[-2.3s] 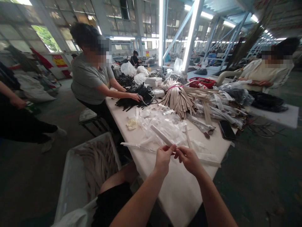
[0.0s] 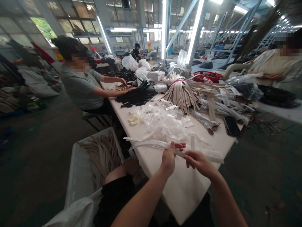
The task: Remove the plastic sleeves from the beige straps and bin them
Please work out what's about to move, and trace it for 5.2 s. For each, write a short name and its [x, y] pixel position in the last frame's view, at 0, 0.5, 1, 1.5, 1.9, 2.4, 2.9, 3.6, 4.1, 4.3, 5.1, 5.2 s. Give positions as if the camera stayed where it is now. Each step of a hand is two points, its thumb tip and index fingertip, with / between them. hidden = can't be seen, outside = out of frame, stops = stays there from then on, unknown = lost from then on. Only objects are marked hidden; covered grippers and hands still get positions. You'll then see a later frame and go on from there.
beige strap in clear sleeve: [166, 146] [164, 145] [162, 146] [163, 139] [163, 132] [165, 135] [170, 141] [169, 148] stops
left hand: [174, 144]/[182, 148] [180, 142]/[190, 146] [185, 142]/[193, 144] [170, 134]/[176, 134] [168, 128]/[171, 128] [173, 131]/[177, 131] [147, 133]/[148, 131] [129, 138]/[129, 137] [130, 140]/[129, 138] [130, 139]/[129, 138] [134, 139]/[133, 138] [134, 140]/[133, 138]
right hand: [183, 157]/[183, 161] [185, 153]/[186, 161] [189, 150]/[185, 150] [193, 149]/[192, 152] [187, 141]/[187, 145] [182, 138]/[180, 138] [208, 147]/[209, 149] [207, 151]/[207, 152] [215, 156]/[212, 153] [216, 163]/[215, 158] [223, 161]/[223, 159] [221, 161]/[221, 158]

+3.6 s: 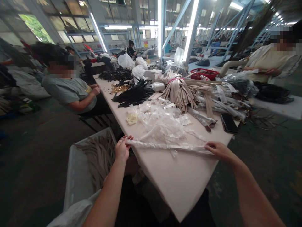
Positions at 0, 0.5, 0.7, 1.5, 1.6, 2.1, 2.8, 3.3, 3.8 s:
beige strap in clear sleeve: [168, 147] [168, 148] [166, 148] [168, 147] [168, 146] [168, 150] [165, 150] [172, 151] [172, 152]
left hand: [127, 139]/[127, 137] [128, 140]/[127, 139] [128, 140]/[127, 138] [131, 139]/[131, 138] [132, 140]/[131, 138] [134, 139]/[133, 138] [132, 140]/[123, 139] [180, 156]/[182, 153] [180, 155]/[182, 153]
right hand: [205, 148]/[205, 149] [213, 153]/[210, 150] [214, 159]/[213, 155] [221, 157]/[221, 155] [219, 158]/[219, 155] [216, 161]/[215, 158] [216, 157]/[217, 155] [206, 155]/[206, 156] [198, 153]/[199, 155]

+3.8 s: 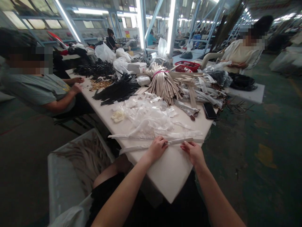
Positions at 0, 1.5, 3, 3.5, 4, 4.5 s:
clear plastic sleeve: hidden hidden [158, 150] [158, 155] [158, 143] [160, 146]
left hand: [168, 146]/[169, 144] [150, 138]/[148, 134] [165, 158]/[160, 155] [167, 169]/[164, 165] [155, 138]/[157, 135] [151, 124]/[150, 126]
right hand: [184, 142]/[185, 143] [171, 138]/[170, 137] [160, 136]/[163, 135] [155, 140]/[158, 139] [154, 134]/[157, 140] [154, 138]/[156, 144]

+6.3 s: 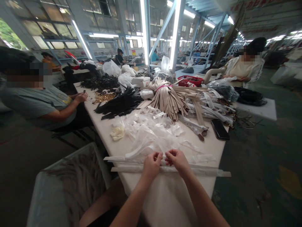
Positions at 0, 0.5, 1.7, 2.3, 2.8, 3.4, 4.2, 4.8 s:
clear plastic sleeve: [161, 165] [162, 162] [159, 161] [156, 160] [159, 159] [155, 150] [144, 142] [148, 141]
beige strap: hidden hidden [171, 112] [171, 138] [172, 139] [174, 145] [177, 156] [177, 160]
left hand: [162, 153]/[161, 156] [162, 150]/[164, 152] [160, 151]/[160, 152] [154, 150]/[156, 151] [159, 152]/[161, 153] [157, 149]/[160, 150] [153, 146]/[154, 146] [162, 149]/[164, 150]
right hand: [165, 152]/[167, 157] [160, 153]/[161, 159] [178, 121]/[180, 120] [164, 160]/[163, 163] [160, 155]/[164, 156] [165, 159]/[163, 161] [169, 155]/[169, 160] [171, 157]/[170, 165]

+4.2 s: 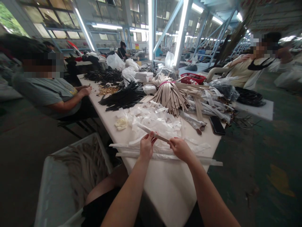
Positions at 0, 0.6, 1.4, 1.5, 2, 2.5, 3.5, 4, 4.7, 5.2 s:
clear plastic sleeve: [147, 130] [151, 129] [151, 134] [150, 135] [151, 135] [153, 136] [165, 142] [159, 153] stops
beige strap: [176, 143] [176, 145] [173, 159] [171, 160] [166, 154] [165, 150] [167, 144] [161, 153] stops
left hand: [155, 133]/[156, 134] [163, 135]/[165, 137] [168, 151]/[170, 154] [167, 152]/[169, 154] [169, 154]/[171, 157] [174, 156]/[176, 159] [139, 127]/[140, 122] [132, 148]/[133, 149] [139, 195]/[133, 184] unknown
right hand: [168, 142]/[169, 146] [170, 143]/[169, 149] [170, 159]/[169, 166] [169, 160]/[168, 167] [171, 164]/[169, 169] [174, 163]/[172, 166] [206, 166]/[208, 174] [199, 157]/[200, 160] [210, 138]/[217, 134] [211, 129]/[221, 126]

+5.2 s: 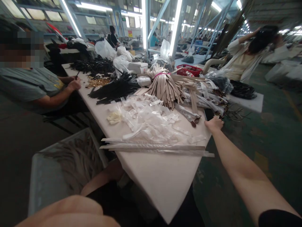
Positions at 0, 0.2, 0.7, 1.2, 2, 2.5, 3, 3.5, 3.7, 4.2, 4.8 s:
black smartphone: [209, 115] [206, 114] [201, 115] stops
beige strap: hidden hidden hidden hidden [167, 90] [169, 101] [177, 113] [181, 125] stops
clear plastic sleeve: hidden hidden hidden hidden hidden hidden hidden [143, 127] [154, 136] [147, 131] [157, 141]
right hand: [205, 121]/[215, 118] [199, 119]/[209, 117] [210, 120]/[221, 117] [184, 113]/[187, 110] [167, 95]/[167, 97] [181, 122]/[178, 117] [171, 136]/[170, 134] [159, 135]/[159, 138] [158, 135]/[159, 139] [159, 139]/[159, 140] [159, 139]/[160, 143]

